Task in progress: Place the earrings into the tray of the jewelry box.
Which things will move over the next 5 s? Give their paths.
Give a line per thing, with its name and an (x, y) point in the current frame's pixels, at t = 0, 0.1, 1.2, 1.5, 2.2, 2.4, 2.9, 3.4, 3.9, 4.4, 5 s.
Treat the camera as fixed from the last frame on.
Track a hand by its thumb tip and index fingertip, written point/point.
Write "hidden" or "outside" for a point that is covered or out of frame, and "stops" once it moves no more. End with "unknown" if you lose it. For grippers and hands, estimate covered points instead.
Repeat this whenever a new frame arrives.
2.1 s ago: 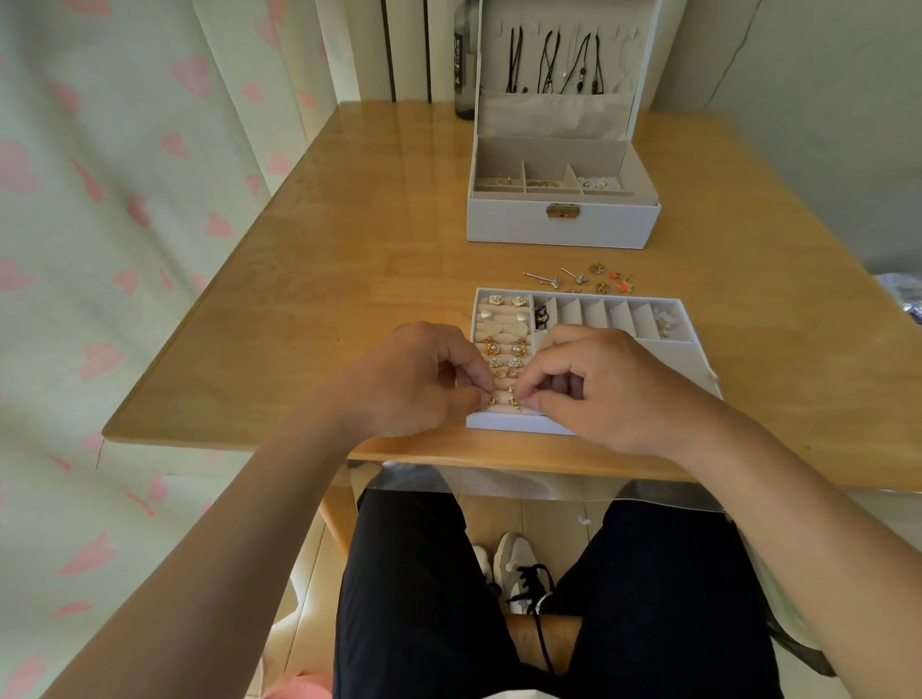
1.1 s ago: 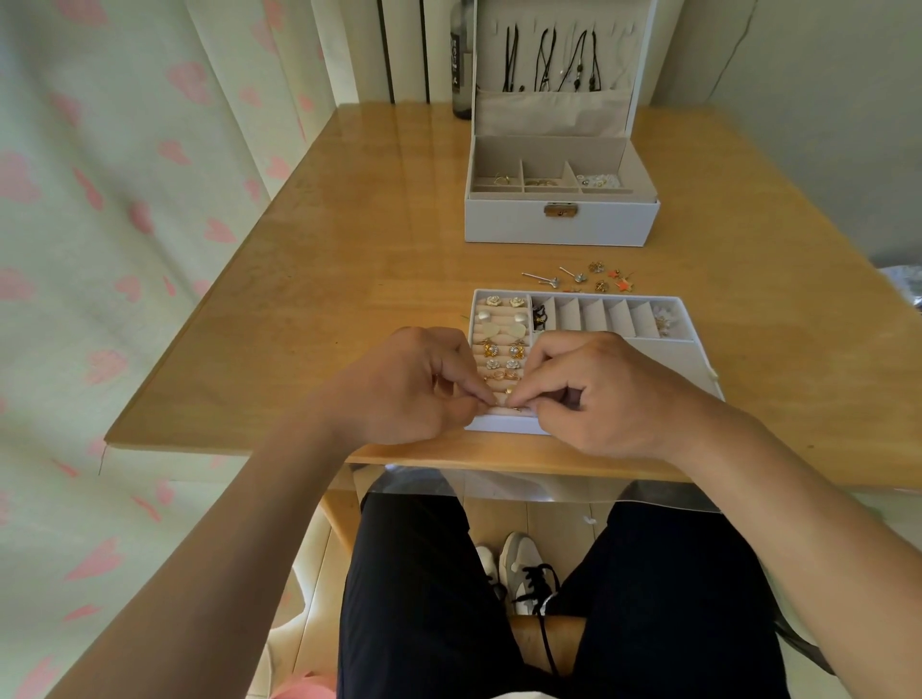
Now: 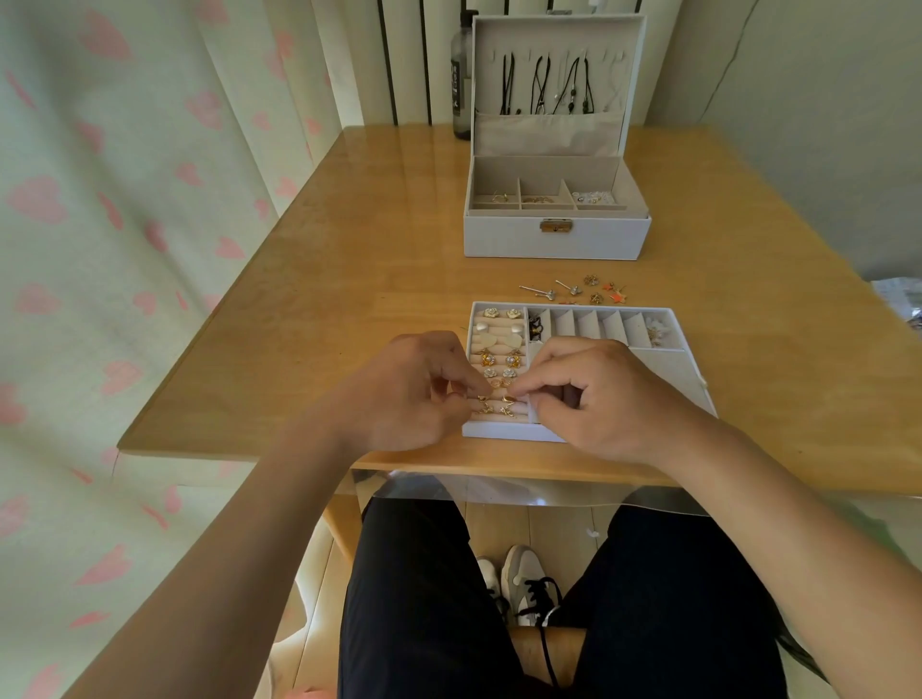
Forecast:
long silver drop earring: (569, 288) (569, 288) (569, 288) (569, 288) (569, 288) (569, 288) (565, 282) (569, 277) hidden hidden (557, 323)
left hand: (466, 397)/(494, 398) (463, 400)/(491, 402) (463, 403)/(495, 413) (469, 399)/(494, 413) (512, 310)/(528, 307) (523, 277)/(530, 275) (547, 296)/(556, 292) (544, 294)/(550, 291) (545, 290)/(543, 288) (544, 291)/(541, 292) (541, 283)/(555, 279)
right hand: (533, 393)/(504, 395) (532, 394)/(504, 399) (527, 408)/(496, 411) (529, 406)/(496, 408) (613, 312)/(589, 315) (618, 276)/(599, 275) (570, 283)/(568, 286) (574, 284)/(577, 285) (555, 317)/(560, 314) (564, 312)/(550, 317) (567, 318)/(550, 324)

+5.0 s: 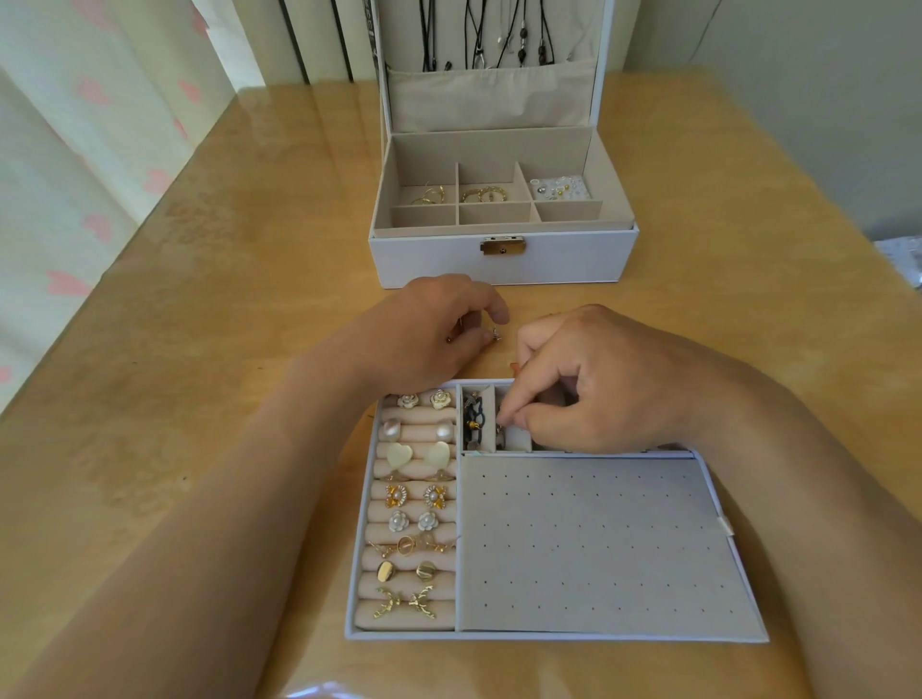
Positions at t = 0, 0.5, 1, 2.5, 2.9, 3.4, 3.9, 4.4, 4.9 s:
long silver drop earring: (493, 336) (495, 338) (495, 339) (512, 322) (511, 341) (518, 414) (503, 418) stops
left hand: (486, 331)/(507, 323) (486, 335)/(505, 327) (482, 337)/(504, 332) (506, 312)/(509, 302) (506, 321)/(501, 302) (494, 314)/(496, 299) (491, 313)/(495, 298) (491, 316)/(494, 303) (493, 322)/(496, 308)
right hand: (518, 413)/(493, 428) (520, 417)/(483, 433) (529, 410)/(521, 439) (524, 310)/(520, 290) (532, 324)/(537, 324) (528, 388)/(530, 390) (546, 377)/(510, 398) (531, 398)/(491, 412) (531, 405)/(492, 425)

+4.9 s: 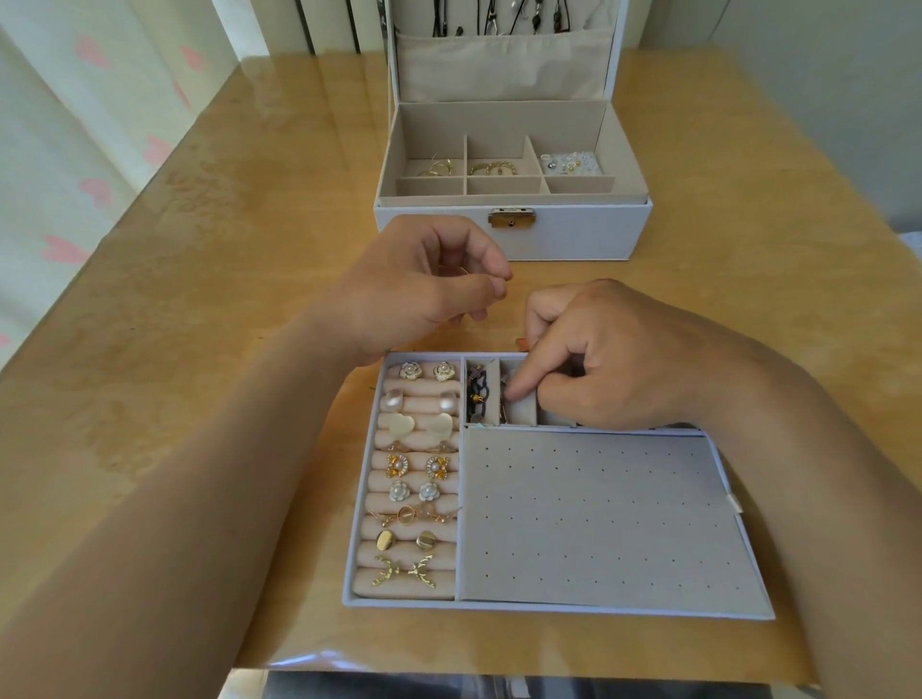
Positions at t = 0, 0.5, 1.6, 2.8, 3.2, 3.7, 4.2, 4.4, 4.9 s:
orange flower earring: (552, 343) (552, 343) (603, 321) (594, 308) (603, 283) (566, 364) (551, 405) stops
orange flower earring: (529, 342) (529, 342) (528, 324) (534, 316) (524, 276) (541, 261) (523, 346) (523, 346) (534, 345)
left hand: (500, 293)/(504, 279) (505, 321)/(512, 308) (504, 311)/(523, 309) (519, 305)/(523, 309) (511, 273)/(507, 289) (522, 264)/(523, 274) (509, 304)/(518, 297) (515, 345)/(532, 322) (513, 333)/(517, 329)
right hand: (537, 380)/(496, 398) (559, 322)/(535, 310) (595, 292)/(574, 295) (596, 320)/(611, 307) (605, 283)/(621, 267) (565, 359)/(560, 342) (575, 317)/(559, 322) (581, 301)/(562, 306) (573, 305)/(555, 309)

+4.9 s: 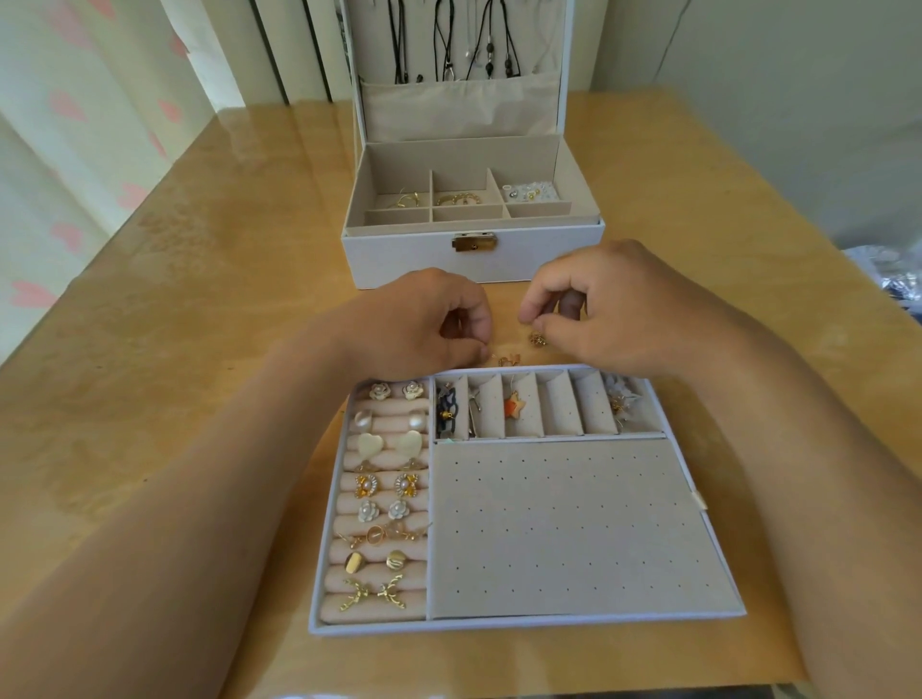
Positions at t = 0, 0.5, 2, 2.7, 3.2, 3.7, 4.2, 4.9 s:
orange flower earring: (501, 360) (515, 303) (515, 409) (513, 401) stops
round gold filigree earring: (528, 315) (528, 315) (528, 315) (528, 315) (527, 316) (528, 307) (545, 352) (551, 412)
round gold filigree earring: (537, 339) (537, 339) (537, 339) (537, 339) (538, 341) (561, 332) (565, 356) (555, 385)
left hand: (482, 351)/(485, 346) (513, 311)/(502, 296) (502, 318)/(493, 322) (496, 340)/(504, 332) (527, 332)/(547, 317) (518, 305)/(526, 309) (533, 357)/(541, 349) (543, 401)/(555, 386)
right hand: (535, 319)/(517, 324) (510, 320)/(506, 310) (530, 381)/(551, 380) (574, 314)/(560, 310) (540, 341)/(529, 338) (570, 327)/(560, 316) (573, 349)/(571, 338) (583, 324)/(560, 327)

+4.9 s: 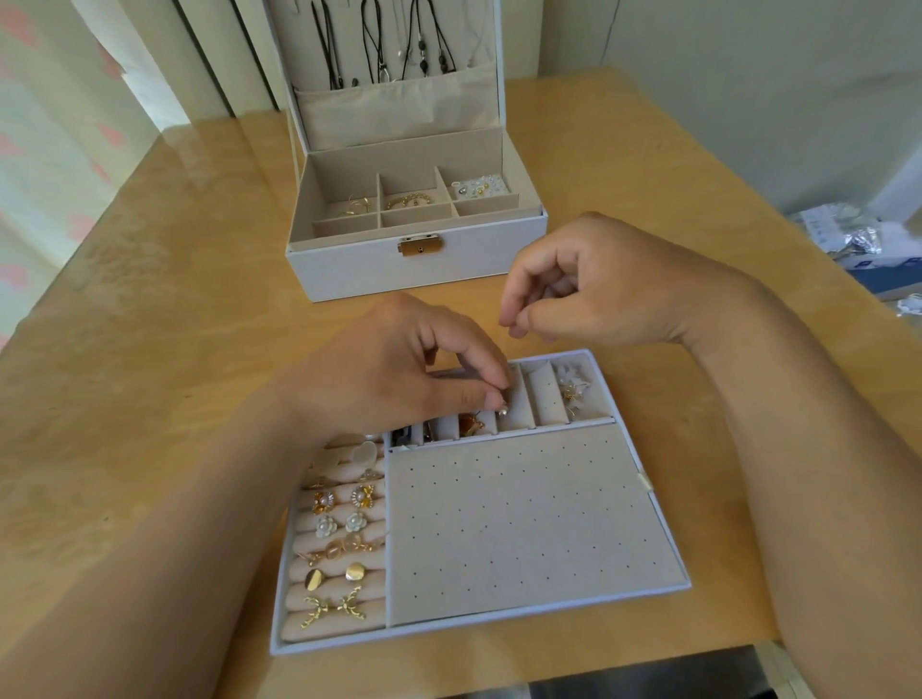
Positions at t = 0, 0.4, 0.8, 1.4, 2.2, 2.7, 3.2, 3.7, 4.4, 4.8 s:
round gold filigree earring: (503, 408) (476, 361) stops
white jewelry tray: (468, 489) (468, 489) (468, 489) (468, 489) (448, 419) (442, 417) stops
perforated grey tray lid: (521, 516) (521, 516) (521, 516) (521, 516) (499, 441) (490, 442) (490, 444) (494, 441) (494, 441) (485, 429)
left hand: (493, 399)/(505, 382) (477, 373)/(486, 355) (458, 363)/(470, 373) (454, 344)/(465, 350) (439, 310)/(435, 328) (433, 310)/(434, 325) (435, 310)/(435, 326) (433, 297)/(426, 316) (597, 415)/(611, 421) (588, 395)/(580, 401)
right hand: (528, 318)/(504, 324) (514, 341)/(502, 336) (489, 376)/(497, 371) (488, 345)/(492, 352) (475, 320)/(471, 323) (475, 343)/(447, 318) (468, 333)/(448, 324) (519, 268)/(484, 269) (617, 320)/(582, 319) (638, 336)/(601, 337)

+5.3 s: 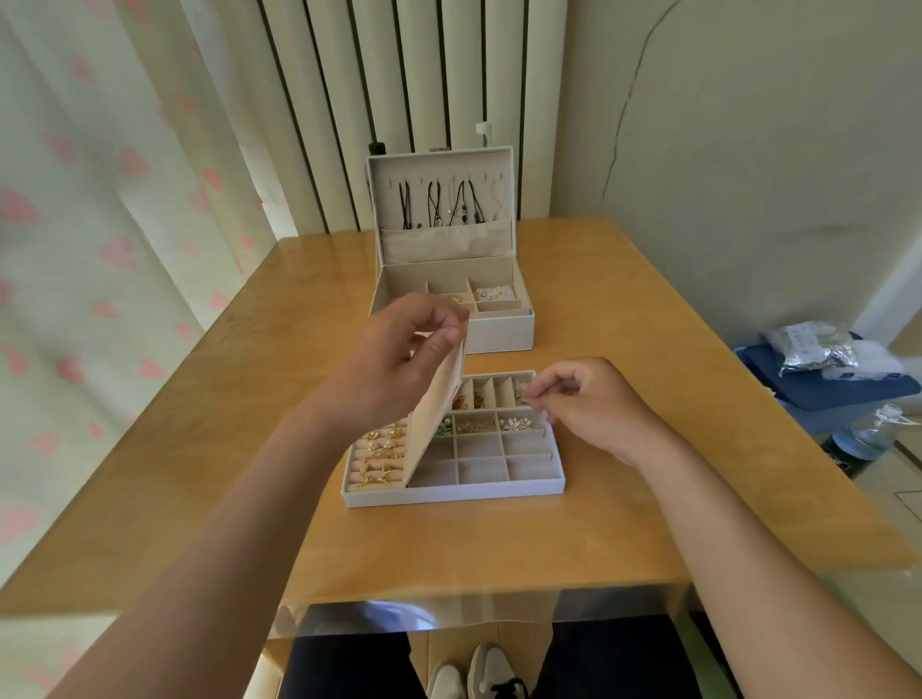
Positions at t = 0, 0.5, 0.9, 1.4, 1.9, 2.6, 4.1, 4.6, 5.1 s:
perforated grey tray lid: (435, 399) (412, 399) stops
small gold earring: (473, 427) (473, 427) (468, 423) (472, 397) (500, 374) (499, 381) (497, 398) stops
left hand: (453, 330)/(454, 338) (406, 332)/(408, 336) (400, 335)/(403, 336) (407, 335)/(411, 335) (414, 328)/(418, 332) (411, 308)/(415, 312) (407, 311)/(410, 315) (404, 310)/(409, 315) (412, 311)/(415, 315)
right hand: (545, 398)/(528, 397) (488, 414)/(473, 418) (478, 419)/(460, 425) (479, 390)/(475, 396) (515, 367)/(511, 371) (510, 373)/(510, 381) (503, 397)/(504, 403) (511, 392)/(497, 401) (523, 393)/(495, 403)

